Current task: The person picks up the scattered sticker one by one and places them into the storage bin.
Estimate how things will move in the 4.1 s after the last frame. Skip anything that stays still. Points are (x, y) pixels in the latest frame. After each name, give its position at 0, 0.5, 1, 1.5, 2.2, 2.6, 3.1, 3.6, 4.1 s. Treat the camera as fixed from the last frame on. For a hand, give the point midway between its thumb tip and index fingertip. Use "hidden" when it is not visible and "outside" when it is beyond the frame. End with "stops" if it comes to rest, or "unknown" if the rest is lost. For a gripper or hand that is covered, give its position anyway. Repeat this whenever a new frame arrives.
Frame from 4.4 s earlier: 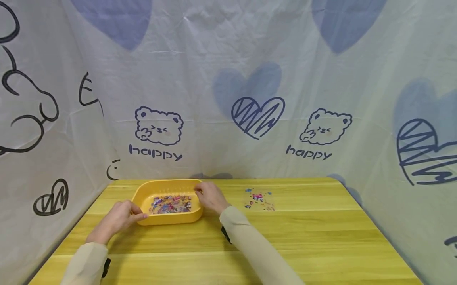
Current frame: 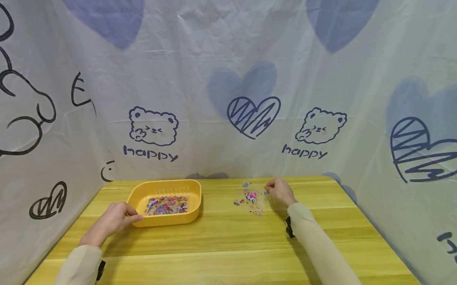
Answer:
clear sticker sheet with pink cartoon figure: (251, 198) (247, 195) (241, 192) (228, 187) (207, 180) (198, 179) (185, 183) (176, 193) (176, 202)
right hand: (262, 185) (260, 184) (255, 180) (243, 175) (225, 173) (218, 173) (206, 175) (195, 182) (193, 186)

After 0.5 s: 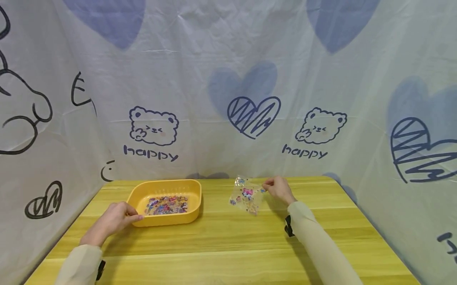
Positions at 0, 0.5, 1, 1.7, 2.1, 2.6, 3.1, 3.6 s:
clear sticker sheet with pink cartoon figure: (247, 195) (241, 192) (228, 187) (207, 180) (198, 179) (185, 183) (176, 193) (176, 202)
right hand: (260, 184) (255, 180) (243, 175) (225, 173) (218, 173) (206, 175) (195, 182) (193, 186)

